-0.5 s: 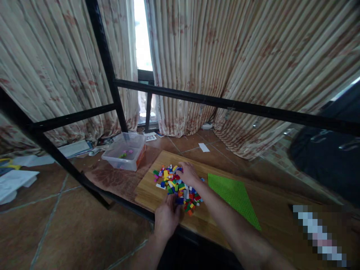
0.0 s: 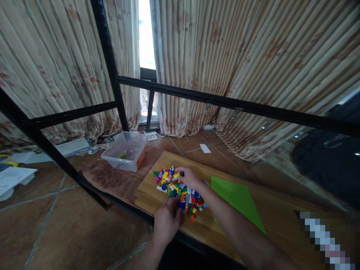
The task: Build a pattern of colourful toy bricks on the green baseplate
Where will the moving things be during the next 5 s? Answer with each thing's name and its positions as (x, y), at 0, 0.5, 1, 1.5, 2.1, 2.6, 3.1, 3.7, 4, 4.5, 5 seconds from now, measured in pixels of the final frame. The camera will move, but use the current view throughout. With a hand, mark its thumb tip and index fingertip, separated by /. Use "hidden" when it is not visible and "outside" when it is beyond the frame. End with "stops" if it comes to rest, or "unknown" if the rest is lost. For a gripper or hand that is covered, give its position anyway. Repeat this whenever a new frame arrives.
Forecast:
green baseplate: (237, 201) (237, 201) (237, 201) (240, 223) (245, 226) stops
yellow brick: hidden (201, 199) (243, 237) (220, 243) (241, 248) (256, 261) (239, 247) (244, 231) (244, 228) (255, 235) (255, 236)
grey brick: hidden (193, 199) (235, 229) (213, 235) (232, 238) (247, 257) (227, 240) hidden hidden hidden (186, 205)
small light purple brick: hidden hidden (235, 240) (211, 243) (235, 254) outside hidden hidden hidden hidden hidden
left hand: (178, 209)/(179, 202) (184, 207)/(181, 199) (247, 233)/(237, 236) (224, 238)/(216, 238) (249, 253)/(236, 242) outside/(252, 266) (238, 249)/(233, 250) (202, 209)/(201, 203) (201, 209)/(203, 202) (185, 212)/(180, 206) (190, 208)/(186, 205)
right hand: (178, 178)/(174, 172) (202, 203)/(201, 194) (252, 232)/(246, 215) (257, 269)/(251, 242) (267, 264)/(251, 247) (266, 269)/(251, 265) (245, 252)/(235, 253) (247, 234)/(241, 230) (249, 233)/(243, 229) (259, 241)/(254, 237) (261, 243)/(254, 238)

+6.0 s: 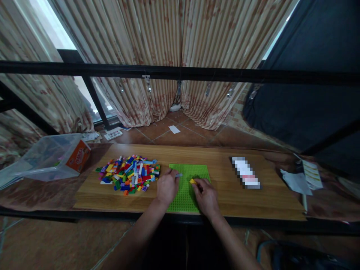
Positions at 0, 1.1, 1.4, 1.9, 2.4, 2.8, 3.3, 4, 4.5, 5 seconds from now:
left hand: (177, 177)/(179, 175) (179, 180)/(182, 177) (177, 175)/(179, 173) (180, 176)/(183, 175) (180, 176)/(184, 176) (183, 174)/(184, 178) (182, 175)/(183, 176) (175, 168)/(180, 170) (186, 187)/(188, 177) (185, 189)/(187, 176)

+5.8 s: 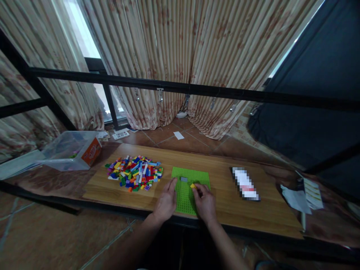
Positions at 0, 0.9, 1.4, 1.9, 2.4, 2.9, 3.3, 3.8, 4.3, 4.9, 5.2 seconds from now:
small light purple brick: (148, 187) (148, 187) (148, 187) (147, 189) (155, 190) (191, 180) stops
left hand: (174, 191)/(177, 178) (178, 193)/(182, 181) (179, 196)/(183, 186) (178, 187)/(181, 181) (174, 187)/(177, 180) (179, 195)/(183, 186) stops
right hand: (195, 189)/(193, 186) (194, 181)/(191, 180) (196, 182)/(194, 177) (153, 192)/(150, 191) (154, 191)/(150, 189) (192, 182)/(188, 179) (193, 182)/(188, 174) (194, 182)/(188, 181) (192, 182)/(190, 181) (189, 180)/(188, 182) (189, 181)/(188, 182)

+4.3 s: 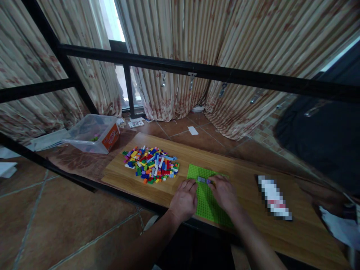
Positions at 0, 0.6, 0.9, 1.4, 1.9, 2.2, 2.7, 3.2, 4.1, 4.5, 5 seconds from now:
left hand: (196, 196)/(200, 186) (196, 196)/(199, 186) (196, 195)/(200, 186) (195, 194)/(200, 186) (195, 195)/(199, 186) (195, 194)/(200, 186) (196, 193)/(200, 186) (211, 195)/(211, 181) (210, 194)/(211, 179) (210, 193)/(208, 177) (215, 200)/(208, 178)
right hand: (211, 183)/(208, 182) (207, 181)/(205, 182) (207, 182)/(205, 182) (207, 182)/(204, 183) (221, 188)/(220, 180) (215, 186)/(213, 183) (213, 184)/(210, 182) (213, 183)/(211, 182) (217, 177)/(213, 179) stops

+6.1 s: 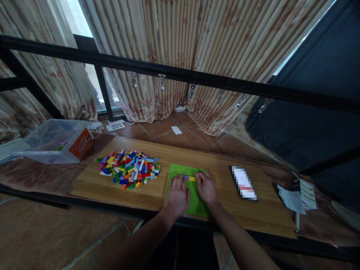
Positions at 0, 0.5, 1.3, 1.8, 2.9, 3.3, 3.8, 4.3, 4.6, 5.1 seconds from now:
left hand: (189, 191)/(188, 179) (188, 190)/(188, 180) (185, 189)/(185, 177) (177, 187)/(180, 171) (180, 187)/(183, 174) (181, 187)/(184, 175) (180, 187)/(184, 175) (182, 188)/(185, 176) (182, 188)/(186, 177) (178, 184)/(178, 171)
right hand: (198, 175)/(194, 177) (197, 175)/(194, 177) (198, 175)/(194, 177) (199, 177)/(197, 173) (197, 178)/(194, 178) (197, 178)/(194, 179) (196, 178)/(193, 176) (192, 179)/(190, 177) (192, 179)/(189, 178) (203, 175)/(201, 168)

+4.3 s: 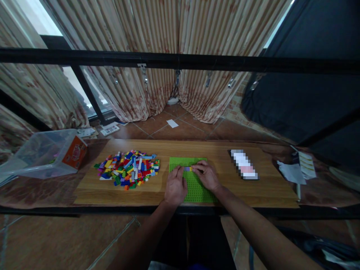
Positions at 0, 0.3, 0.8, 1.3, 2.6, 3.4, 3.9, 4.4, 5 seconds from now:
small orange brick: (127, 188) (127, 188) (127, 188) (127, 188) (131, 191) (146, 187) (154, 184) (154, 184) hidden
dark blue brick: hidden hidden hidden hidden hidden hidden hidden (123, 187) (156, 184)
left hand: (183, 179)/(185, 167) (184, 180)/(186, 169) (179, 176)/(177, 164) (186, 178)/(182, 167) (132, 193)/(131, 187) (176, 177)/(181, 175) (151, 188)/(156, 183) (128, 185)/(122, 181) (158, 186)/(157, 178)
right hand: (193, 169)/(190, 168) (192, 169)/(189, 169) (203, 163)/(200, 157) (202, 165)/(198, 163) (201, 168)/(198, 166) stops

